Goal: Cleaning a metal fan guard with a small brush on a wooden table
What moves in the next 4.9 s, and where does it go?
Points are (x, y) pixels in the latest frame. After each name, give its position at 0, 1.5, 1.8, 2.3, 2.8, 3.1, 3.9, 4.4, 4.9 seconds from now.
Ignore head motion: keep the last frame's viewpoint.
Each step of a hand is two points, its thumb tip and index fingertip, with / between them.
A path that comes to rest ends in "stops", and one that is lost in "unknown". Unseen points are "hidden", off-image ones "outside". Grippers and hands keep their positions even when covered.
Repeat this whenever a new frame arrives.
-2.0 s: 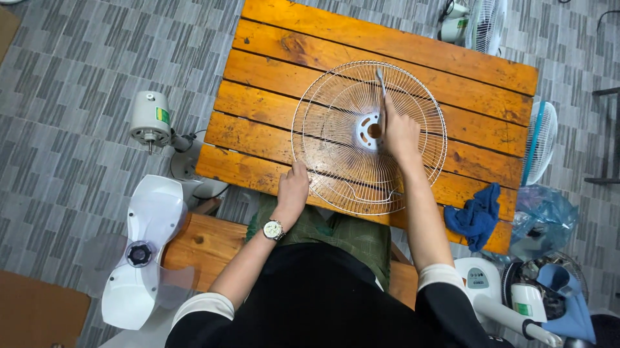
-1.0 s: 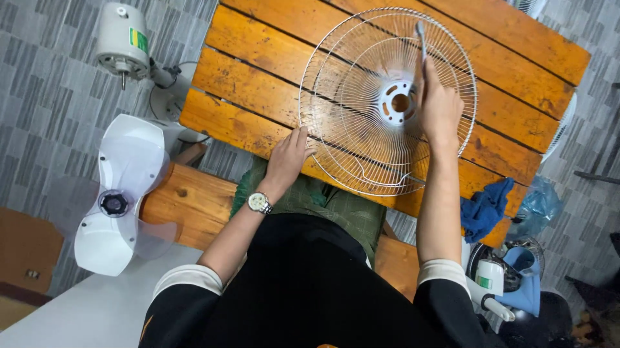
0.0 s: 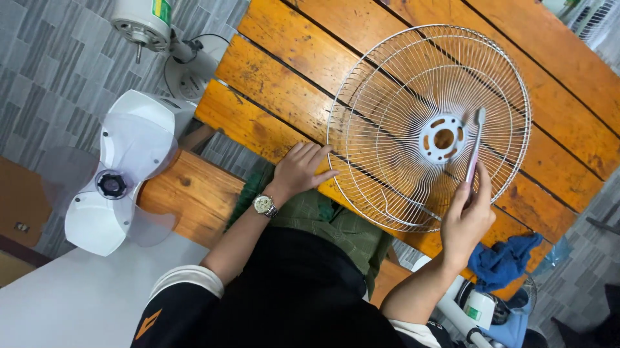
pink toothbrush: (475, 152) (473, 150) (474, 148) (472, 149) (472, 151) (481, 166) (509, 239) (471, 235) (493, 228)
left hand: (340, 172)/(333, 147) (336, 168)/(330, 149) (336, 169)/(329, 149) (336, 167)/(330, 149) (337, 167)/(330, 149) (340, 168)/(331, 150) (505, 281)/(496, 251) (440, 226)/(435, 203) (338, 174)/(349, 159)
right hand: (466, 185)/(479, 162) (464, 187)/(473, 165) (464, 185)/(474, 162) (464, 186)/(474, 163) (465, 190)/(474, 167) (472, 202)/(476, 184) (499, 271)/(503, 256) (465, 259)/(470, 248) (481, 253)/(488, 243)

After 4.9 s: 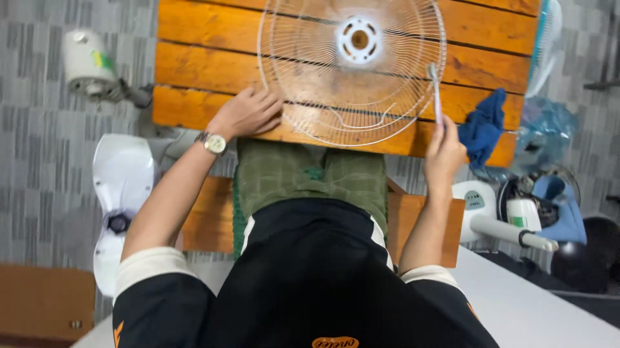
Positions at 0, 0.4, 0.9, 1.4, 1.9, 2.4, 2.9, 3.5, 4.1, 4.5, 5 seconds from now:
pink toothbrush: (437, 100) (423, 98) (402, 95) (441, 79) (392, 68) (433, 52) (440, 40) (466, 31) (401, 94) (405, 100) (409, 116)
right hand: (439, 127)/(441, 115) (416, 126)/(420, 110) (407, 125)/(409, 111) (441, 107)/(445, 91) (388, 98)/(393, 80) (438, 81)/(440, 65) (446, 71)/(446, 54) (471, 63)/(469, 44) (412, 120)/(409, 104) (412, 127)/(413, 112) (412, 144)/(414, 126)

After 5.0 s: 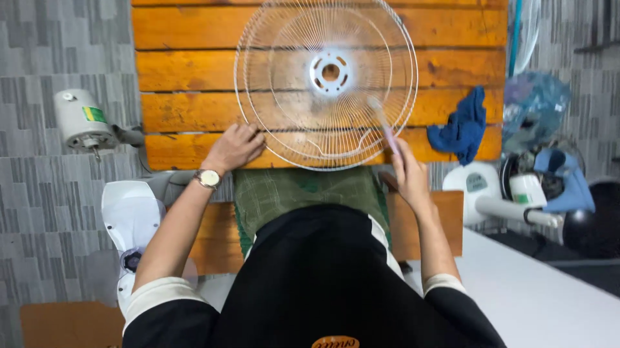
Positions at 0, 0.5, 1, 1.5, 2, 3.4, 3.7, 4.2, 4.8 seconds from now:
pink toothbrush: (387, 130) (401, 138) (358, 159) (366, 154) (380, 144) (358, 151) (360, 149) (382, 125) (394, 123)
left hand: (265, 144)/(263, 135) (264, 146)/(260, 138) (315, 163)/(312, 156) (329, 159)/(335, 153) (319, 145)/(331, 145) (328, 148)/(331, 141) (329, 154)/(329, 149) (330, 149)/(325, 149) (329, 150)/(321, 150)
right hand: (394, 156)/(393, 139) (400, 167)/(405, 152) (367, 185)/(366, 169) (374, 180)/(376, 164) (385, 162)/(386, 155) (371, 172)/(371, 164) (374, 172)/(375, 165) (389, 155)/(392, 148) (404, 147)/(398, 143)

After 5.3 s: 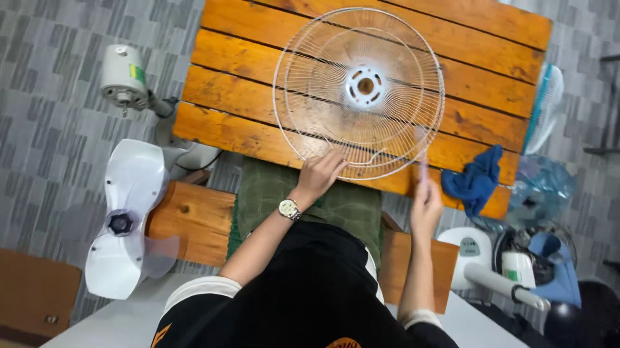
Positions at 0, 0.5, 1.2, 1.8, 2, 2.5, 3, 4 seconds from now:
pink toothbrush: (423, 160) (398, 162) (397, 162) (391, 159) (368, 168) (375, 163) (407, 148) (374, 169)
right hand: (423, 184)/(422, 179) (391, 186)/(389, 181) (396, 189)/(395, 182) (389, 187)/(383, 185) (378, 189)/(373, 186) (380, 188)/(378, 193) (404, 172)/(399, 185) (375, 195)/(375, 201)

